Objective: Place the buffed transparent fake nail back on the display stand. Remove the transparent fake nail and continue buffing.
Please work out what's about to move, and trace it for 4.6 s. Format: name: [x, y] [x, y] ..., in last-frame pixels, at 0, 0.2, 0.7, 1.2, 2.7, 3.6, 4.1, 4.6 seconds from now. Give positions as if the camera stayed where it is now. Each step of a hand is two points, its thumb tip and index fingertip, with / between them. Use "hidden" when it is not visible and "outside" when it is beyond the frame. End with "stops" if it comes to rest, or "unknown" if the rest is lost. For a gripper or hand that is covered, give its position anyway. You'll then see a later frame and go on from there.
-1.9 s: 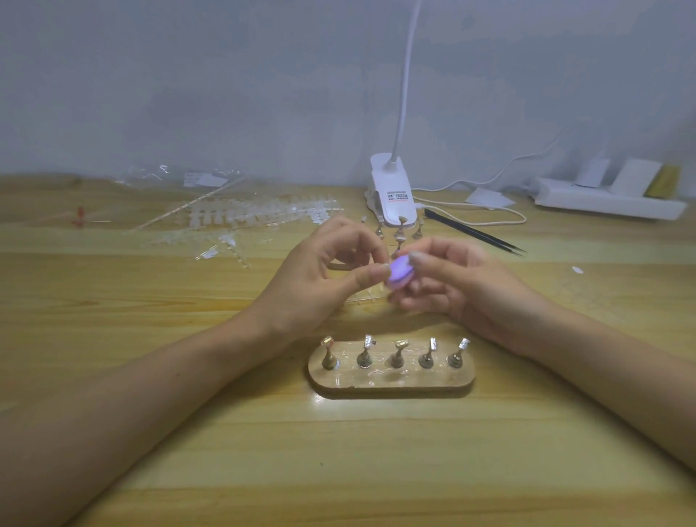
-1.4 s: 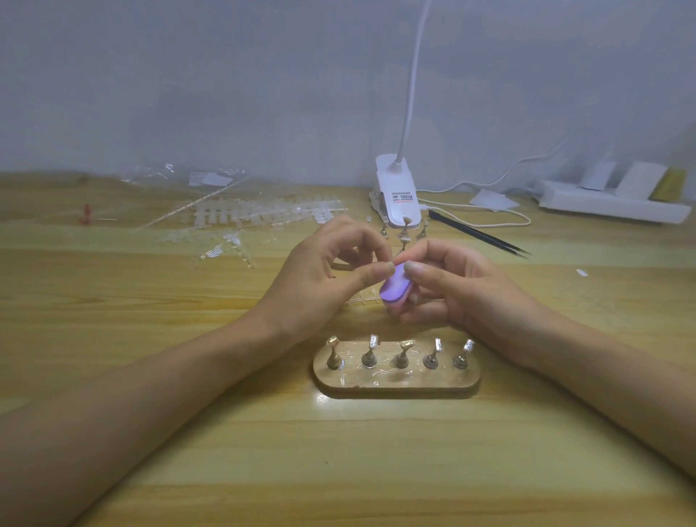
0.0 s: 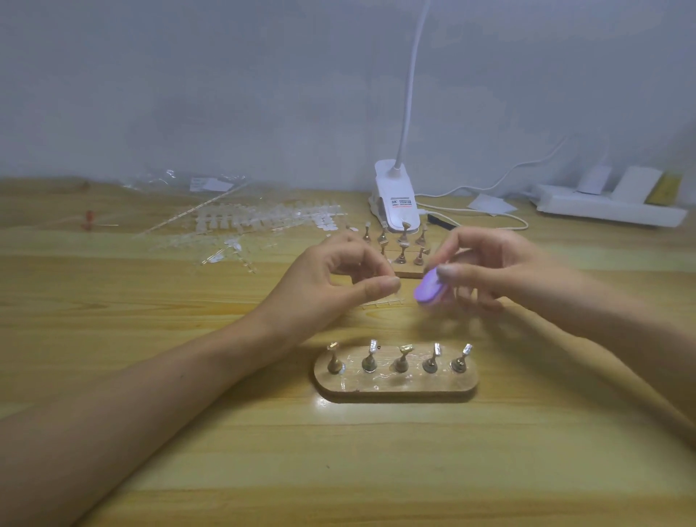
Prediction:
purple buffing block: [431, 287] [444, 312] [443, 314] [443, 314] [443, 314] [443, 314] [457, 309] [469, 295]
wooden five-peg nail stand: [396, 373] [396, 373] [396, 373] [396, 373] [396, 373] [396, 373] [395, 348] [391, 343]
transparent fake nail: [400, 281] [398, 274] [384, 220] [322, 256] [326, 349] [336, 324] stops
left hand: [403, 285]/[393, 287] [400, 277]/[393, 284] [398, 224]/[387, 242] [327, 259]/[338, 278] [342, 362]/[359, 264] [349, 366]/[361, 265] [363, 375]/[373, 264] [384, 288]/[382, 288]
right hand: [435, 268]/[434, 274] [450, 307]/[451, 302] [381, 252]/[378, 221] [326, 272]/[332, 260] [316, 361]/[330, 355] [427, 261]/[418, 207] [452, 321]/[435, 304] [422, 301]/[415, 292]

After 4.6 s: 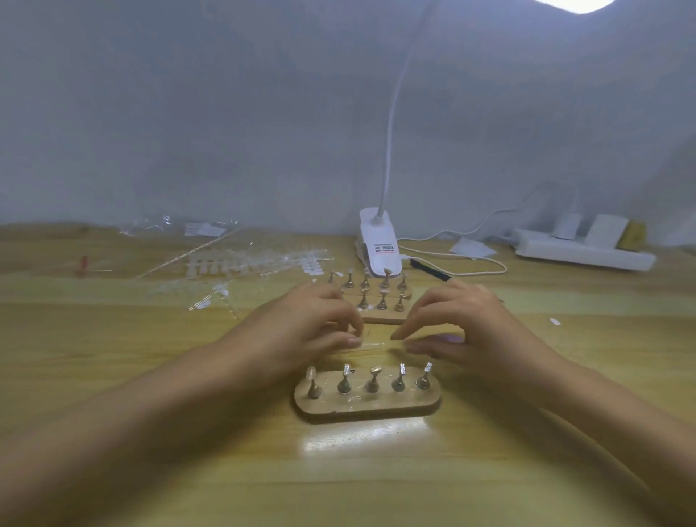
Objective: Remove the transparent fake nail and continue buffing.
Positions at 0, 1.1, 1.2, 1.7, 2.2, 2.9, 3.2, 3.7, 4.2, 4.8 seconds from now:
purple buffing block: [446, 341] [446, 341] [446, 341] [446, 341] [446, 341] [446, 341] [438, 338] [365, 338] [364, 339] [370, 331]
transparent fake nail: hidden [395, 301] [398, 299] [407, 285] [381, 289] [352, 325] [356, 347] [364, 324] stops
clear strip of fake nail tips: [368, 344] [377, 317] [379, 316] [381, 310] [364, 325] [334, 344] stops
left hand: [362, 336]/[362, 335] [395, 305]/[388, 299] [397, 301]/[390, 295] [392, 288]/[383, 294] [383, 285]/[377, 292] [353, 318]/[351, 325] [351, 344]/[352, 346] [363, 321]/[357, 322] stops
right hand: [399, 349]/[392, 340] [390, 323]/[401, 319] [392, 315]/[403, 313] [393, 303]/[407, 304] [388, 320]/[402, 319] [431, 328]/[425, 316] [447, 343]/[445, 330] [373, 341]/[371, 329] [378, 330]/[368, 318] [383, 328]/[370, 317]

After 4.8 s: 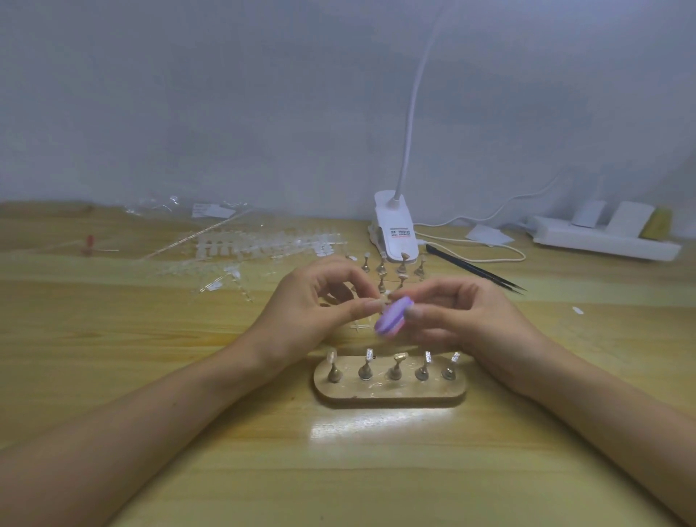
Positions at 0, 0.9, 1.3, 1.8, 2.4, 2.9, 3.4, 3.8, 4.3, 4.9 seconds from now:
purple buffing block: [394, 316] [388, 323] [379, 334] [395, 305] [384, 324] [400, 302] stops
right hand: [406, 313]/[391, 302] [399, 313]/[386, 299] [399, 318]/[385, 303] [404, 308]/[390, 294] [399, 319]/[384, 303] [410, 301]/[394, 288] [407, 306]/[392, 293] stops

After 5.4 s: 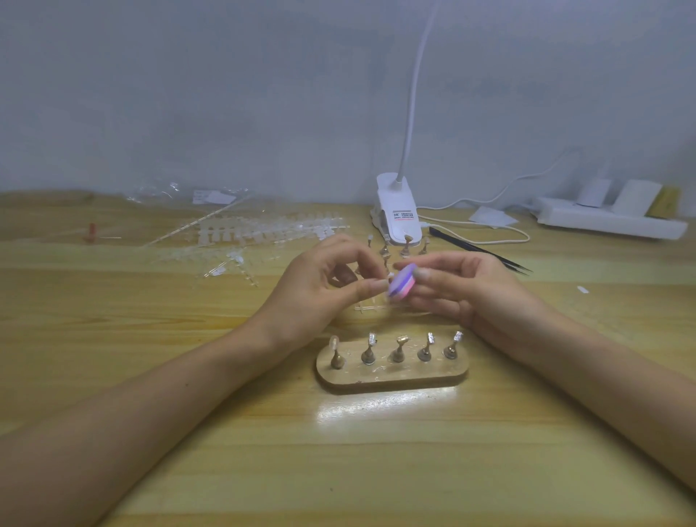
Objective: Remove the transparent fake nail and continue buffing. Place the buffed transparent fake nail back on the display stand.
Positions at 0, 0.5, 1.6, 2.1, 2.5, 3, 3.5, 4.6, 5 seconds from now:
purple buffing block: [402, 281] [392, 311] [388, 311] [396, 287] [398, 285] [388, 312] [391, 301] [474, 305] [474, 305]
transparent fake nail: [390, 281] [391, 282] [391, 281] [389, 278] [389, 283] [392, 282] [390, 285] [396, 274] [404, 276]
left hand: [389, 285]/[384, 285] [388, 284]/[385, 284] [392, 283]/[386, 280] [393, 281]/[386, 281] [394, 286]/[388, 283] [395, 287]/[389, 284] [394, 283]/[387, 284] [397, 277]/[393, 283] [412, 277]/[400, 290]
right hand: [412, 282]/[393, 273] [401, 300]/[384, 292] [405, 297]/[388, 286] [410, 289]/[394, 278] [408, 289]/[389, 276] [405, 300]/[388, 288] [404, 295]/[388, 285] [442, 290]/[423, 244] [403, 303]/[400, 274]

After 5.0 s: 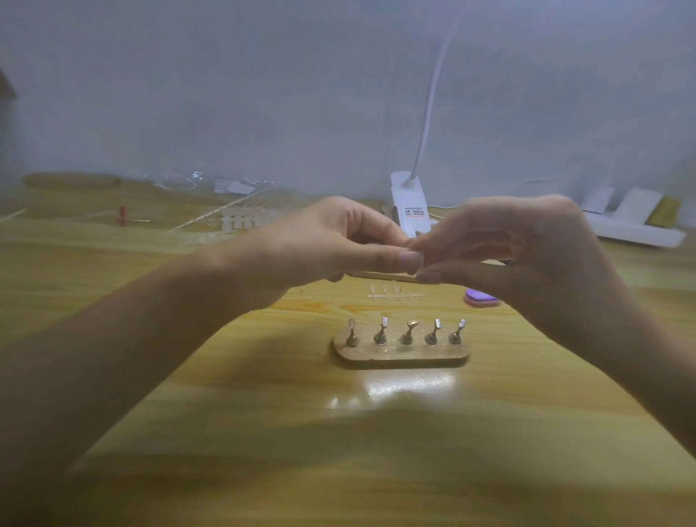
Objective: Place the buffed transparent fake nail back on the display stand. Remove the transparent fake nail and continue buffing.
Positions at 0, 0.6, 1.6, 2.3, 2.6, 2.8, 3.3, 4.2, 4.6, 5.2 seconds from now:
purple buffing block: [483, 297] [483, 297] [483, 297] [483, 297] [483, 297] [483, 297] [483, 297] [483, 297] [483, 297] [445, 277]
transparent fake nail: [420, 264] [387, 320] stops
transparent fake nail: hidden hidden hidden hidden hidden hidden [403, 291] [417, 263] [405, 270] [402, 277]
clear strip of fake nail tips: [394, 293] [394, 293] [394, 293] [394, 293] [406, 298] [409, 301] [407, 300] [418, 272] [404, 294] [396, 297]
left hand: [428, 263]/[416, 275] [393, 341]/[403, 263] [396, 338]/[394, 263] [377, 252]/[387, 267] [393, 295]/[395, 290] [399, 305]/[401, 286] [404, 300]/[404, 281] [419, 261]/[410, 258] [409, 264]/[393, 266] [404, 271]/[397, 276]
right hand: [420, 285]/[418, 260] [388, 325]/[389, 315] [413, 294]/[397, 281] [417, 306]/[427, 301] [415, 304]/[418, 296] [417, 306]/[426, 302] [415, 310]/[421, 304] [434, 271]/[439, 272] [425, 297]/[427, 288] [438, 287]/[433, 278]

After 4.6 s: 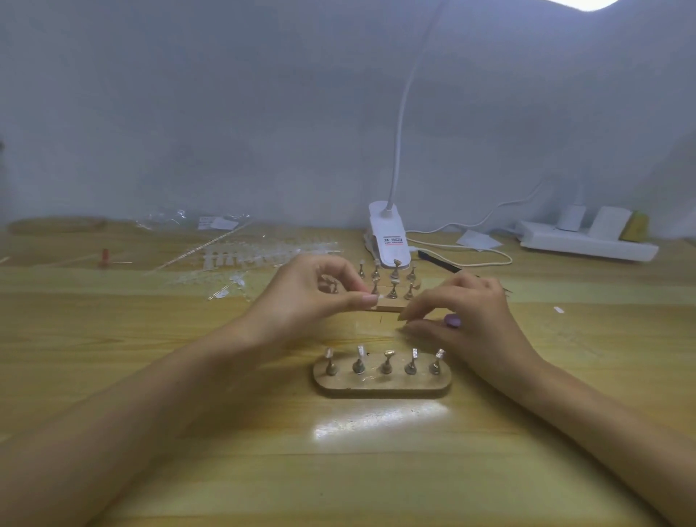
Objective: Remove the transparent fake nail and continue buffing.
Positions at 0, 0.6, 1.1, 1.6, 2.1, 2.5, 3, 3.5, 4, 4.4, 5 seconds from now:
purple buffing block: [454, 321] [418, 309] [382, 325] [378, 332] [383, 318] [380, 329] [388, 309] [398, 296] [383, 321] [393, 306] [389, 308]
right hand: [403, 327]/[404, 318] [414, 317]/[409, 308] [384, 328]/[382, 312] [383, 322]/[384, 317] [385, 311]/[385, 308] [384, 316]/[386, 312] [389, 306]/[387, 302] [395, 297]/[394, 295] [388, 311]/[387, 306] [392, 304]/[392, 304] [390, 304]/[389, 303]

